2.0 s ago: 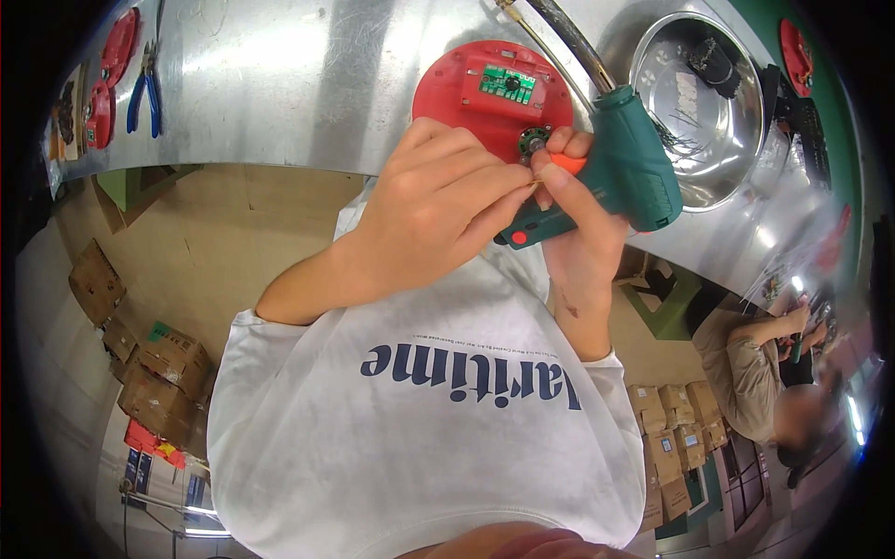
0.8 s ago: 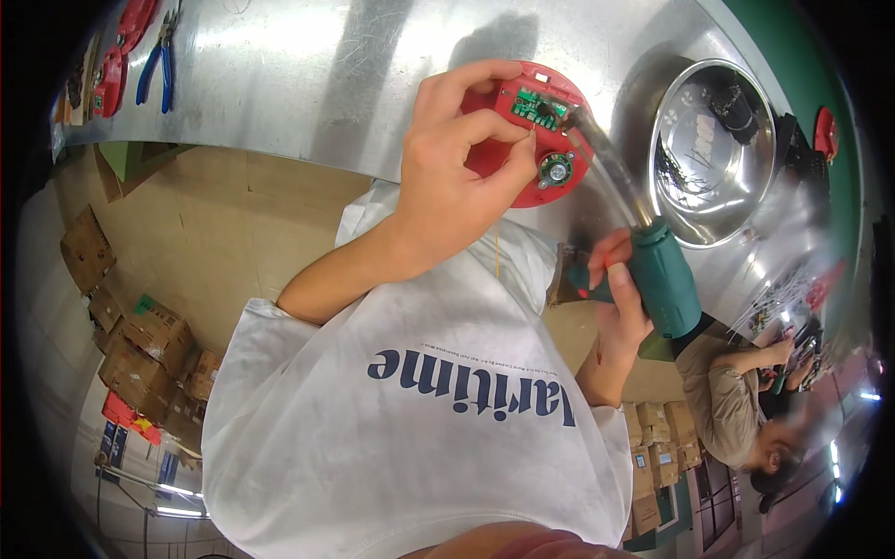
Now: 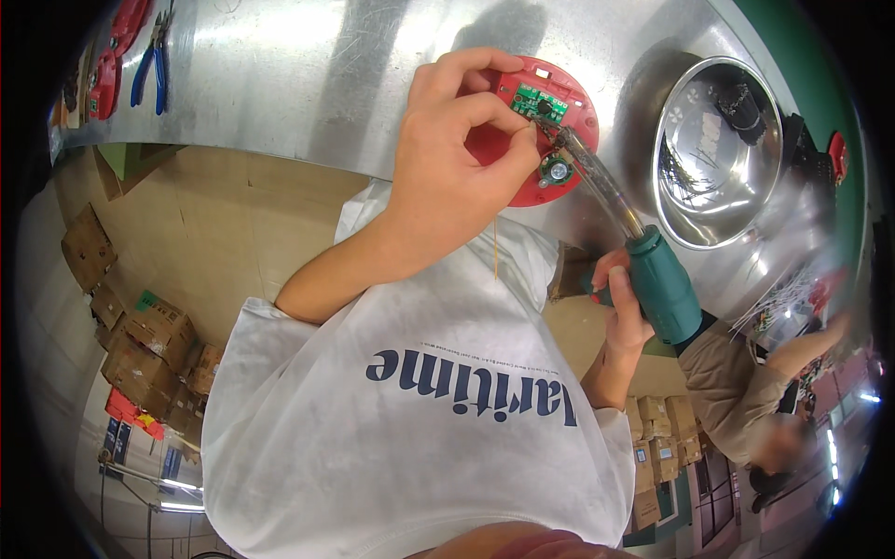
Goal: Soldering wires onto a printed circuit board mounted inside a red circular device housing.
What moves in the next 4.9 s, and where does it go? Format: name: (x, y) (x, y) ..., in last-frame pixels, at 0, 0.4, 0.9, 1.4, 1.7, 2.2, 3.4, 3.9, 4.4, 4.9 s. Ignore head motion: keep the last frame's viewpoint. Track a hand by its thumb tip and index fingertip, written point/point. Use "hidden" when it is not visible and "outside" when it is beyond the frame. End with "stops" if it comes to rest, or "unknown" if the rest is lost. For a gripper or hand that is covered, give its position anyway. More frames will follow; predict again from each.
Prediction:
green soldering gun: (660, 279) (654, 281) (668, 299) (661, 297) (643, 281) (648, 284) (657, 299) (741, 347) (711, 328) (671, 306)
red round housing with circuit board: (530, 131) (533, 133) (534, 133) (530, 134) (531, 133) (534, 132) (546, 136) (537, 136) (528, 139) (508, 136)
yellow wire with small component: (495, 231) (494, 230) (493, 217) (492, 206) (494, 210) (496, 216) (502, 214) (493, 186) (480, 214) (484, 190)
left hand: (523, 136)/(517, 133) (522, 133)/(516, 129) (519, 128)/(510, 125) (516, 130)/(508, 126) (517, 130)/(510, 126) (520, 129)/(513, 129) (520, 130)/(514, 128) (509, 124)/(498, 125) (513, 133)/(501, 127) (454, 238)/(484, 226)
right hand: (614, 268)/(617, 246) (604, 272)/(608, 261) (639, 300)/(642, 262) (630, 302)/(635, 261) (594, 276)/(601, 252) (601, 279)/(604, 253) (615, 296)/(617, 267) (735, 338)/(732, 318) (701, 325)/(696, 298) (646, 311)/(636, 272)

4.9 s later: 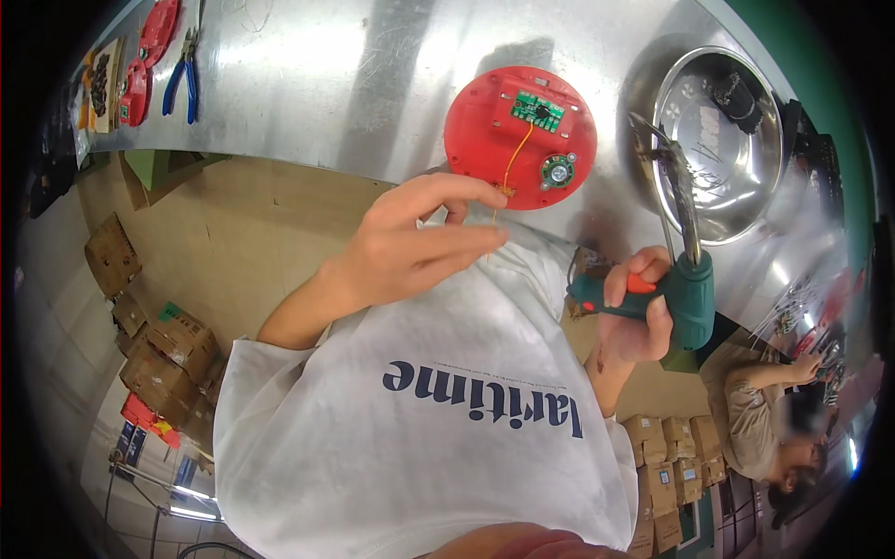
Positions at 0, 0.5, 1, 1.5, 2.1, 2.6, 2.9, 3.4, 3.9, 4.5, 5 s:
green soldering gun: (688, 296) (689, 257) (688, 259) (686, 265) (691, 269) (707, 277) (708, 308) (706, 314) (710, 336) (719, 328) (737, 314)
red round housing with circuit board: (520, 138) (520, 138) (526, 126) (532, 124) (530, 122) (533, 121) (536, 123) (546, 128) (637, 44) hidden hidden
yellow wire with small component: (505, 189) (515, 183) (535, 143) (544, 137) (545, 135) (549, 132) (544, 131) (532, 124) hidden hidden hidden
left hand: (479, 234)/(506, 220) (505, 154)/(509, 142) (521, 137)/(518, 131) (528, 133)/(527, 132) (530, 131)/(526, 131) (531, 130)/(526, 130) (531, 131)/(523, 133) (527, 128)/(513, 122) (616, 22)/outside (516, 128)/(535, 79) (456, 156)/(436, 119)
right hand: (664, 302)/(652, 266) (655, 266)/(643, 232) (648, 266)/(643, 234) (636, 266)/(638, 245) (640, 268)/(644, 249) (665, 286)/(671, 233) (684, 312)/(686, 274) (684, 317)/(683, 283) (696, 328)/(692, 307) (712, 318)/(708, 294) (730, 315)/(727, 301)

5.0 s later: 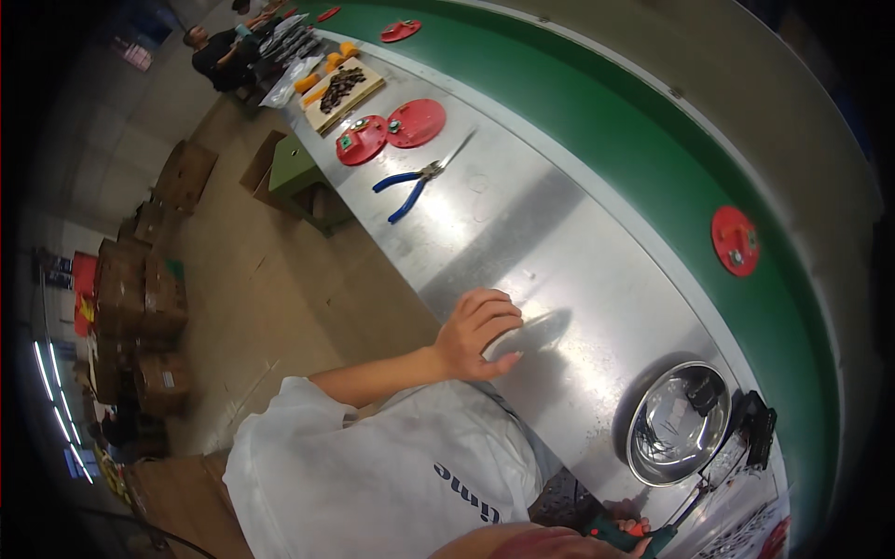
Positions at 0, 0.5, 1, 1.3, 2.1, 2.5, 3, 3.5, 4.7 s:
green soldering gun: (654, 538) (666, 535) (671, 527) (672, 528) (650, 543) (635, 537) (634, 530) (632, 531) (640, 516)
red round housing with circuit board: (400, 31) (400, 31) (400, 31) (400, 31) (400, 31) (545, 88) (622, 337) (576, 366) (576, 366)
left hand: (517, 352)/(523, 325) (527, 345)/(529, 323) (523, 321)/(529, 291) (509, 109)/(496, 91) (488, 67)/(473, 60) (530, 84)/(515, 74) (595, 299)/(620, 301) (650, 393)/(659, 391) (604, 437)/(616, 438)
right hand: (648, 537)/(648, 528) (652, 539)/(645, 520) (653, 536)/(646, 521) (653, 538)/(646, 527) (635, 547)/(631, 535) (635, 533)/(633, 520) (628, 527)/(627, 512) (623, 528)/(623, 512) (619, 494)/(632, 486)

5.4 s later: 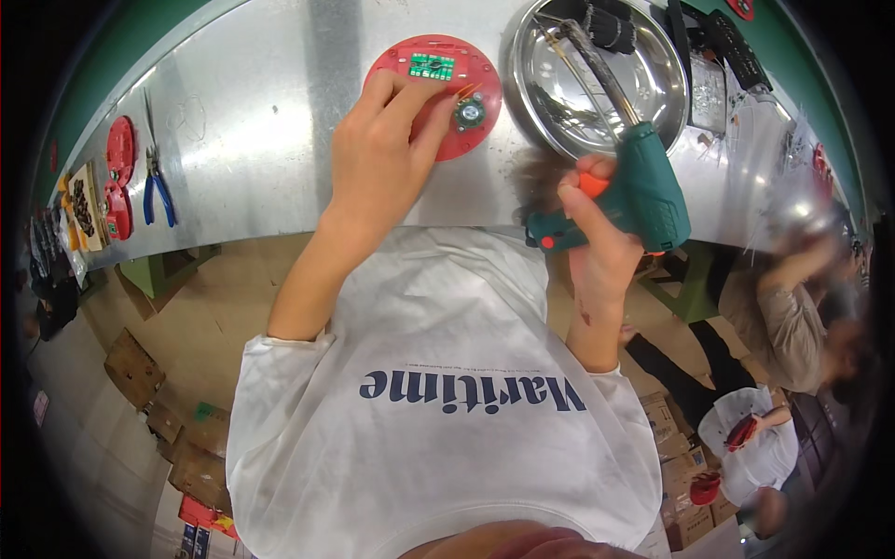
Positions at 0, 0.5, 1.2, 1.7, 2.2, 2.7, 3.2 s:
green soldering gun: (646, 184) (581, 162) (522, 157) (513, 160) (515, 158) (520, 159) (523, 159)
yellow wire with small component: (463, 94) (457, 141) (457, 176) (450, 177) (454, 181) (461, 170) (460, 171)
short black wire: (525, 193) (473, 207) hidden hidden hidden hidden hidden
left hand: (446, 107)/(440, 94) (440, 179)/(440, 170) (442, 212)/(443, 201) (426, 206)/(428, 198) (423, 202)/(427, 191) (433, 200)/(438, 189) (436, 203)/(440, 193)
right hand: (567, 194)/(601, 162) (501, 189)/(525, 150) (462, 197)/(474, 164) (456, 188)/(463, 165) stops

